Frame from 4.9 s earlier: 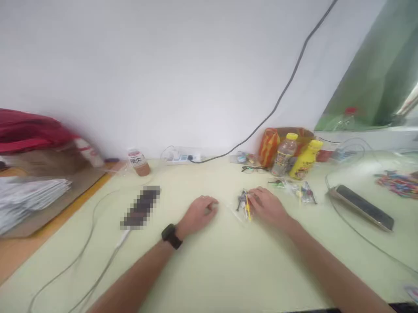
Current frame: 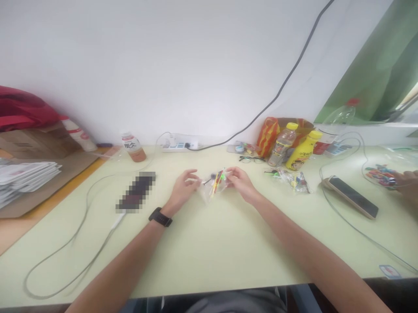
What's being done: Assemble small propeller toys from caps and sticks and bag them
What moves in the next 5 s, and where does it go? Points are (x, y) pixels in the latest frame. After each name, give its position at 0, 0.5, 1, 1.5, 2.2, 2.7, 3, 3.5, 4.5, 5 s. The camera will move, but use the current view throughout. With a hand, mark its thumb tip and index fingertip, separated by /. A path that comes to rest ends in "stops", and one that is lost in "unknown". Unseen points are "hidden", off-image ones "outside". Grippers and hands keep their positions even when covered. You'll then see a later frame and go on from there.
clear plastic bag: (214, 185) (210, 161) (227, 153) hidden hidden hidden hidden hidden hidden hidden
black toy stick: hidden (192, 187) (187, 179) (181, 171) (194, 175) (193, 170) (190, 169) (197, 171) stops
black round cap: hidden hidden hidden (181, 176) (193, 176) (189, 176) (187, 176) (183, 176) hidden hidden
white round cap: hidden hidden (194, 187) (194, 187) (194, 187) (194, 187) (194, 187) (194, 187) (191, 171) (186, 174)
left hand: (202, 180)/(198, 172) (190, 173)/(193, 176) (192, 180)/(193, 178) (183, 169)/(182, 171) (194, 178)/(194, 173) (193, 176)/(193, 172) (193, 177)/(192, 176) (185, 178)/(186, 176) (193, 178)/(193, 176) (188, 178)/(189, 174)
right hand: (226, 174)/(226, 172) (218, 152)/(215, 148) (229, 159)/(229, 156) (195, 184)/(192, 181) (193, 177)/(192, 174) (192, 176)/(191, 172) (191, 177)/(190, 175) (202, 178)/(195, 177) (197, 172)/(192, 173) (207, 185)/(205, 182)

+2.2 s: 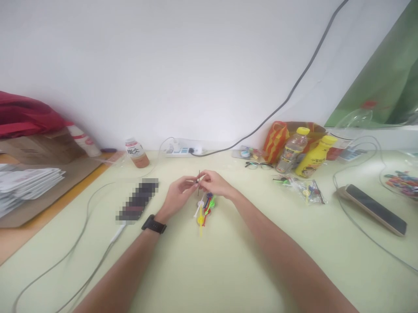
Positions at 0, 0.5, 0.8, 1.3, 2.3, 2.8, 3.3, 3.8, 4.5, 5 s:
black round cap: (198, 184) (193, 184) (191, 183) (187, 183) hidden hidden hidden hidden hidden hidden
white round cap: (201, 203) (201, 203) (201, 203) (201, 203) (196, 181) (190, 183) hidden hidden (190, 183) (190, 183)
blue round cap: hidden hidden hidden (211, 195) (211, 195) (211, 195) (196, 177) (192, 181) (182, 187) (182, 188)
blue toy stick: (208, 203) (208, 203) (208, 203) (208, 203) (208, 203) (208, 203) (194, 173) (194, 187) (210, 175) (218, 178)
left hand: (199, 186)/(198, 181) (198, 184)/(197, 179) (198, 186)/(196, 184) (190, 185)/(190, 184) (198, 186)/(197, 184) (192, 185)/(193, 181) (197, 185)/(197, 178) (192, 187)/(194, 185) (186, 190)/(188, 182) (187, 190)/(191, 182)
right hand: (198, 184)/(197, 181) (196, 184)/(195, 179) (195, 185)/(194, 183) (206, 186)/(200, 184) (202, 179)/(197, 181) (212, 194)/(211, 190) (191, 183)/(199, 179) (191, 184)/(190, 182) (213, 180)/(208, 179) (199, 222)/(199, 220)

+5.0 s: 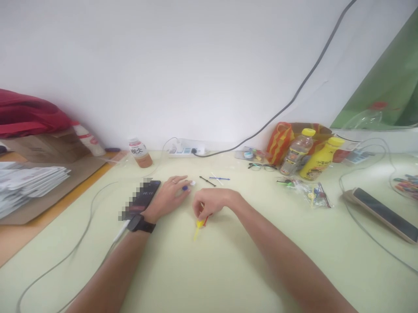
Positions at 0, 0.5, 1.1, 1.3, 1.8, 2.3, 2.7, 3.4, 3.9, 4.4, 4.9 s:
yellow round cap: (200, 224) (192, 176) (195, 182) (196, 186) (193, 189) stops
yellow toy stick: (197, 230) (189, 174) (197, 178) (199, 179) hidden hidden hidden hidden (210, 179) hidden hidden
red toy stick: (209, 213) (209, 213) (209, 213) (209, 213) (209, 213) (208, 214) (204, 193) (204, 179) stops
red round cap: hidden (210, 211) (210, 211) (210, 211) (210, 211) (210, 211) (202, 192) (182, 197) stops
green round cap: (217, 207) (217, 207) (217, 207) (217, 207) (217, 207) (217, 207) (217, 207) (217, 207) (218, 212) (201, 201) (191, 195)
left hand: (189, 190)/(194, 182) (186, 179)/(187, 174) (195, 189)/(196, 184) (196, 191)/(198, 190) (194, 191)/(195, 188) (187, 188)/(191, 184) (182, 179)/(183, 179) (190, 201)/(188, 202) (185, 193)/(184, 190) (195, 194)/(196, 194) (190, 196)/(191, 192)
right hand: (201, 223)/(201, 221) (194, 177)/(192, 174) (195, 188)/(196, 184) (202, 183)/(201, 182) (210, 200)/(206, 200) (214, 211)/(210, 214) (202, 199)/(202, 197) (207, 186)/(204, 184) (219, 216)/(217, 210) (196, 191)/(198, 191) (208, 180)/(207, 178)

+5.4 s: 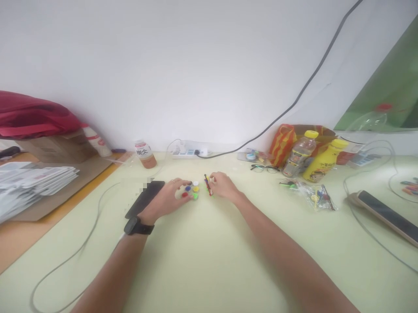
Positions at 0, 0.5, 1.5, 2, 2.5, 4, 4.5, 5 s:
clear plastic bag: (263, 158) (263, 158) (263, 158) (263, 158) (263, 158) (260, 157) (261, 148) (245, 199)
black toy stick: (207, 185) (205, 186) (200, 192) stops
blue toy stick: (214, 183) (209, 186) (204, 191) stops
yellow toy stick: hidden (207, 184) (203, 193) stops
red toy stick: (208, 185) (207, 187) (199, 195) (199, 193) (198, 193) (198, 192) hidden hidden
left hand: (192, 196)/(192, 186) (198, 197)/(201, 182) (198, 205)/(195, 178) (195, 199)/(193, 177) (195, 202)/(190, 177) (186, 188)/(190, 169) (196, 187)/(201, 173) (239, 190)/(239, 193)
right hand: (211, 184)/(210, 183) (212, 186)/(208, 181) (205, 185)/(202, 181) (203, 189)/(200, 184) (203, 189)/(200, 184) (248, 162)/(246, 157) (265, 149)/(263, 145) (251, 194)/(251, 183)

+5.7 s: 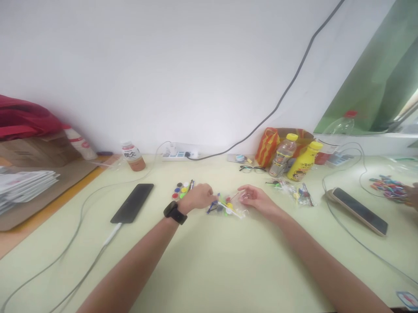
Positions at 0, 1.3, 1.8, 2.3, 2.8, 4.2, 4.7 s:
clear plastic bag: (228, 206) (247, 163) (246, 159) hidden hidden hidden hidden
black toy stick: hidden (219, 195) (218, 192) (218, 189) (200, 173) (216, 187) (216, 187)
black round cap: hidden (222, 197) (218, 192) (213, 188) (206, 175) (202, 183) (202, 187)
left hand: (220, 198)/(213, 201) (210, 162)/(209, 159) (226, 196)/(227, 193) (212, 188)/(213, 189) (205, 178)/(206, 175) (208, 187)/(205, 185) (204, 191)/(205, 189)
right hand: (240, 201)/(238, 192) (251, 162)/(256, 158) (250, 154)/(257, 152) (224, 196)/(220, 196) (205, 181)/(203, 180) (215, 184)/(214, 180) (245, 199)/(243, 195)

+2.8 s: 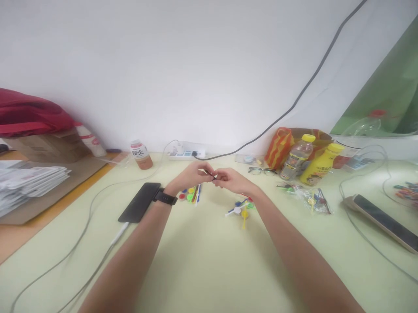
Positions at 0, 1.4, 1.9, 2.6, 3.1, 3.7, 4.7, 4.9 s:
black toy stick: (209, 174) (225, 189) stops
black round cap: (215, 177) (210, 184) (210, 188) hidden hidden hidden hidden hidden
red toy stick: hidden hidden (252, 198) (221, 170) (233, 187) (238, 190) stops
red round cap: hidden hidden (251, 198) (218, 173) (215, 187) stops
blue toy stick: (235, 207) (235, 207) (235, 207) (235, 207) (235, 207) (228, 178) (230, 187) (225, 184)
blue round cap: (238, 204) (238, 204) (238, 204) (238, 204) (238, 204) (227, 178) (215, 197) (209, 194)
left hand: (214, 179)/(214, 176) (216, 188)/(212, 185) (211, 192)/(213, 190) (227, 180)/(226, 178) (217, 191)/(219, 191) (221, 178)/(222, 176) (216, 203)/(216, 199) (210, 201)/(210, 197)
right hand: (213, 182)/(211, 181) (223, 185)/(222, 180) (254, 202)/(253, 197) (221, 176)/(221, 176) (235, 190)/(233, 188) (229, 177)/(229, 180) (229, 187)/(227, 182) (231, 196)/(232, 192)

